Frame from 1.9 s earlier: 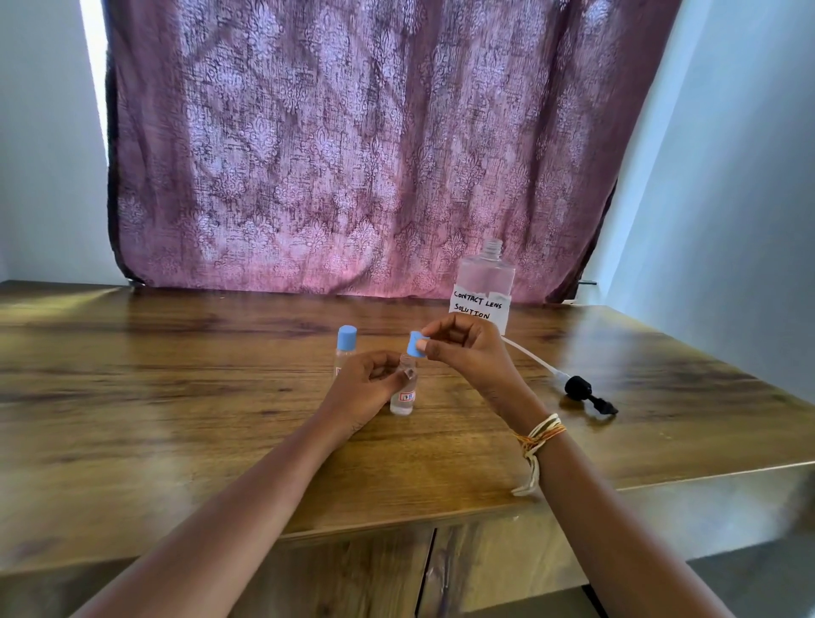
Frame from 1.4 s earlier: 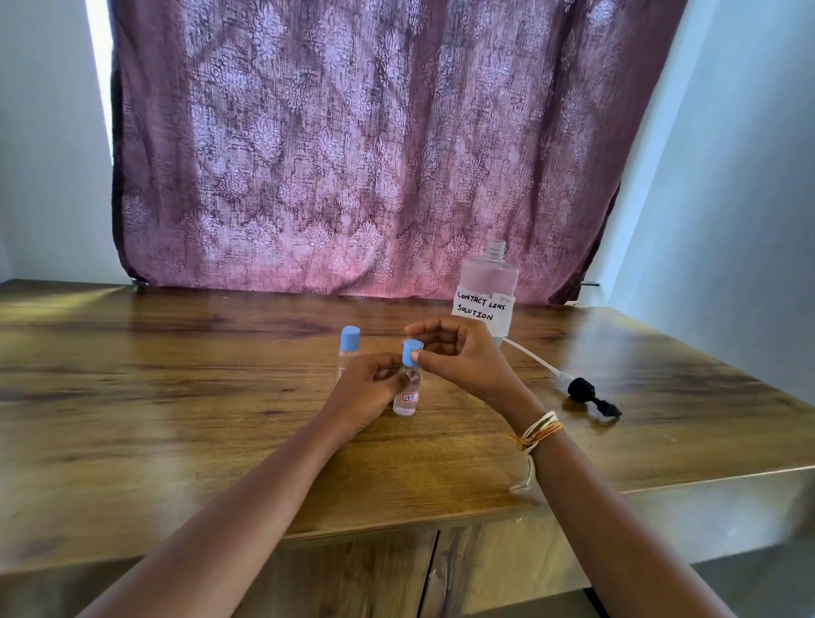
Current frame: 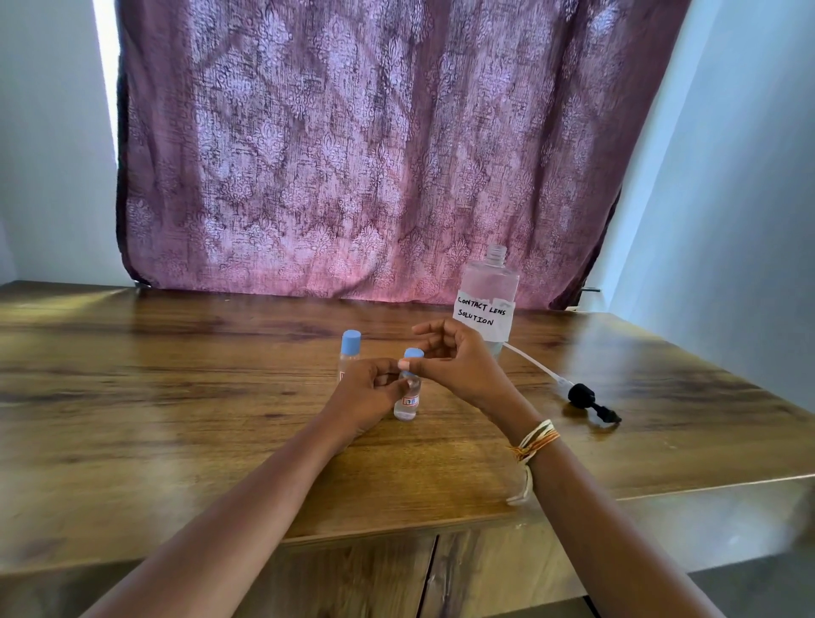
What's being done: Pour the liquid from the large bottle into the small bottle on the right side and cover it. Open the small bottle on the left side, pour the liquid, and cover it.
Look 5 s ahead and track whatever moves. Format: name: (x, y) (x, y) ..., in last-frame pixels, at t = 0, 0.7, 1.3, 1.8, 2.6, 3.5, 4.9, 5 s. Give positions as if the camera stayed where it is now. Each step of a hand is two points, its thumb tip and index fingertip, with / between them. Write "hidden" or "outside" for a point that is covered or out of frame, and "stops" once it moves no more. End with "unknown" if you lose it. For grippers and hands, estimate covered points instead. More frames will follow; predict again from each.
small clear bottle: (407, 396) (406, 396) (407, 397) (408, 395) (387, 345) hidden hidden hidden
small blue cap: (413, 358) (411, 360) (412, 360) (413, 360) (391, 321) stops
small clear bottle: (345, 364) (345, 364) (345, 364) (345, 364) (345, 364) (346, 377) (351, 389) (350, 389)
left hand: (415, 379)/(421, 371) (416, 377)/(420, 366) (414, 381)/(419, 367) (416, 378)/(413, 361) (410, 389)/(410, 366) (365, 375)/(345, 348) (373, 379)/(368, 368) (372, 378)/(369, 368)
right hand: (404, 367)/(412, 332) (414, 369)/(411, 337) (405, 366)/(410, 343) (402, 414)/(412, 373) (388, 373)/(396, 352) (375, 341)/(372, 334) (352, 357)/(354, 327) (353, 362)/(350, 325)

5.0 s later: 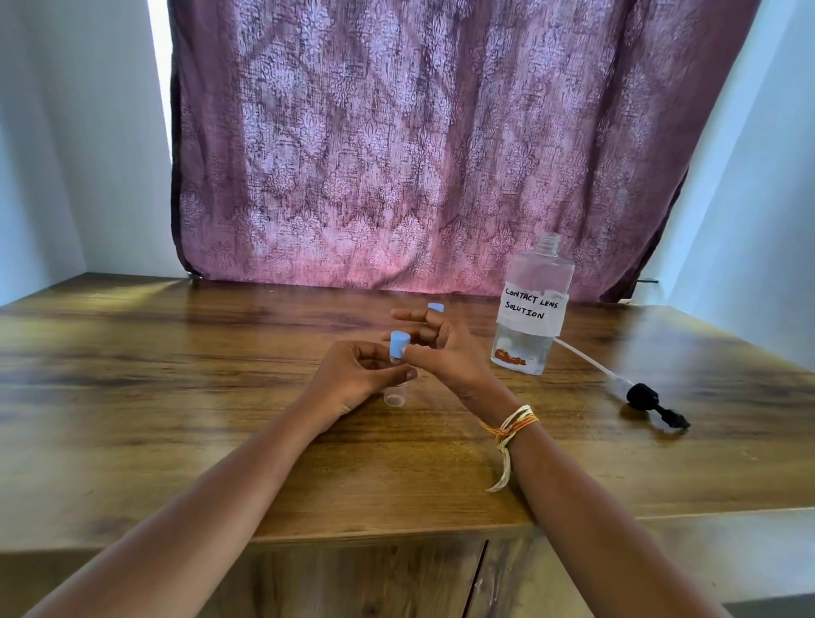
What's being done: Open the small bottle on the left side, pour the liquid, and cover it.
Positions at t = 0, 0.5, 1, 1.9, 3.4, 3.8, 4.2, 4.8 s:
small clear bottle: (395, 384) (394, 386) (394, 386) (391, 376) (404, 376) (421, 378) stops
small blue cap: (399, 344) (399, 342) (399, 341) (417, 319) (382, 345) stops
large labeled solution bottle: (532, 306) (532, 306) (532, 306) (532, 306) (532, 306) (532, 306) (531, 309) (498, 315)
left hand: (416, 372)/(412, 361) (415, 375)/(412, 362) (413, 376)/(411, 362) (415, 374)/(402, 363) (411, 374)/(409, 365) (425, 373)/(430, 359) stops
right hand: (396, 355)/(393, 317) (387, 359)/(395, 311) (385, 357)/(400, 306) (411, 329)/(421, 313) (476, 321)/(462, 315) (529, 286)/(554, 275) (513, 276)/(552, 263) (464, 327)/(497, 279)

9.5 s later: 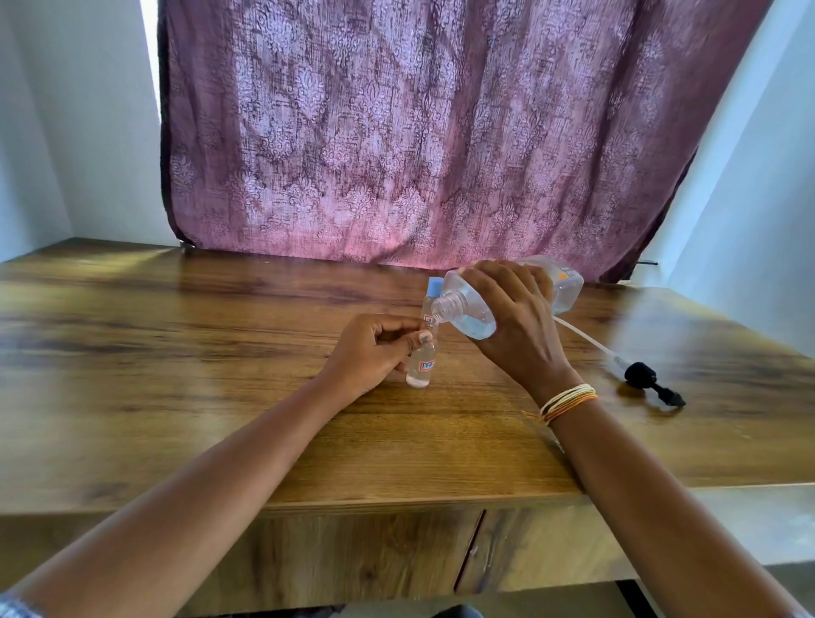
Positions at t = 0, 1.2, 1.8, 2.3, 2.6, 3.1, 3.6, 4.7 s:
small clear bottle: (422, 359) (420, 357) (421, 360) (418, 359) (419, 360) (410, 353) (386, 345) (392, 347)
large labeled solution bottle: (499, 297) (486, 304) (500, 286) (521, 277) stops
left hand: (425, 335)/(432, 325) (425, 337)/(430, 323) (428, 343)/(427, 324) (426, 346)/(428, 325) (425, 344)/(427, 332) (411, 339)/(421, 324) (393, 331)/(403, 317) (403, 333)/(407, 323)
right hand: (459, 313)/(467, 274) (447, 319)/(472, 271) (492, 261)/(517, 245) (517, 255)/(539, 241) (510, 259)/(534, 256) (470, 333)/(469, 320) (381, 336)/(369, 308) (398, 304)/(399, 295)

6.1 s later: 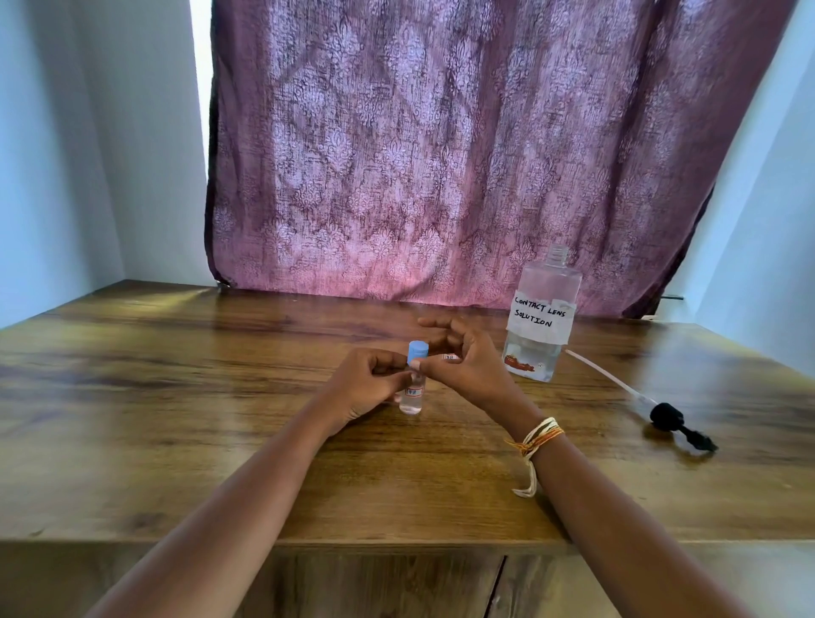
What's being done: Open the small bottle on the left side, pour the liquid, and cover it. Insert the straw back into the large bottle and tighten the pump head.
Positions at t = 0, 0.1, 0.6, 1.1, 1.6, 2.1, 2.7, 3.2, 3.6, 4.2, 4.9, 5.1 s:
small clear bottle: (413, 390) (413, 390) (413, 390) (414, 390) (413, 390) (413, 391) (412, 389) (409, 384) (408, 377) (411, 353) stops
small blue cap: (418, 352) (417, 351) (416, 355) (416, 355) (417, 355) (417, 355) (419, 355) (414, 350) (412, 343) (414, 324) stops
left hand: (421, 376)/(428, 366) (421, 376)/(428, 368) (424, 375)/(427, 366) (424, 374)/(429, 366) (422, 375)/(427, 365) (421, 375)/(425, 368) (415, 375)/(426, 365) (417, 384)/(417, 359) (416, 388)/(406, 370) (417, 369)/(408, 346) (500, 358)/(488, 324) (549, 363)/(527, 319)
right hand: (413, 365)/(420, 323) (409, 365)/(421, 318) (421, 360)/(429, 310) (420, 363)/(424, 317) (419, 366)/(422, 316) (417, 363)/(414, 327) (418, 366)/(417, 343) (447, 365)/(455, 355) (439, 372)/(462, 344) (437, 370)/(448, 351) (529, 403)/(528, 382) (623, 406)/(626, 381)

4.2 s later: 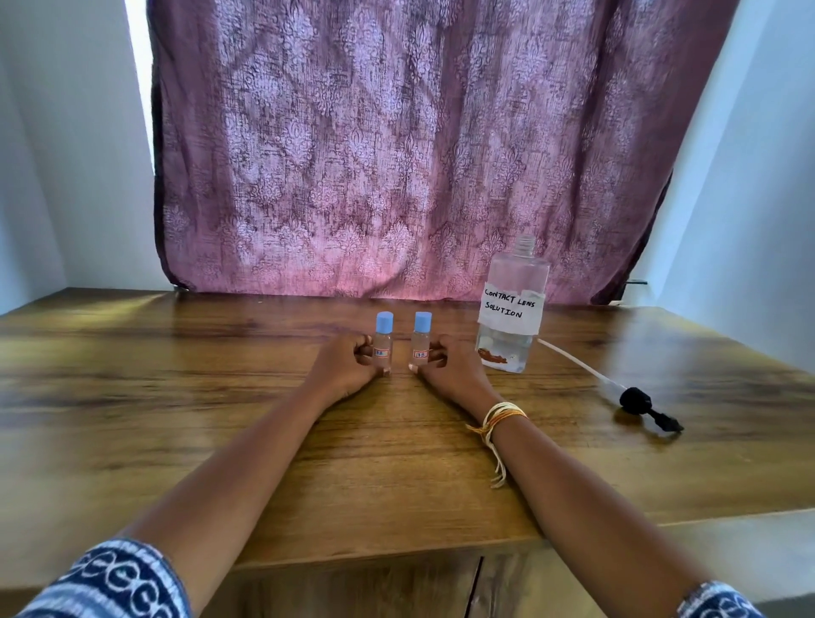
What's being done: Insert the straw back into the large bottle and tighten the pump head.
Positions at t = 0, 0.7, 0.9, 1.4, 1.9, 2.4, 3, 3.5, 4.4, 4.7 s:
large labeled solution bottle: (512, 307) (512, 307) (512, 307) (524, 311) (516, 308) (516, 311) (492, 349) stops
black pump head with straw: (623, 394) (623, 394) (623, 394) (641, 382) (658, 211) (656, 192) (650, 75) (609, 29) (534, 247) (531, 249)
left hand: (388, 368)/(378, 345) (470, 354)/(458, 319) (520, 357)/(497, 313) (528, 318)/(496, 271) (542, 251)/(510, 230) (538, 251)/(522, 258) (514, 275)/(503, 266) (509, 280)/(490, 290) (516, 264)/(507, 263) (515, 276)/(506, 271)
right hand: (409, 369)/(420, 348) (502, 398)/(500, 376) (593, 395)/(596, 370) (606, 376)/(616, 366) (615, 206)/(641, 208) (619, 169)/(631, 175) (612, 58)/(605, 75) (576, 24)/(581, 28) (494, 248)/(497, 248) (480, 251)/(503, 252)

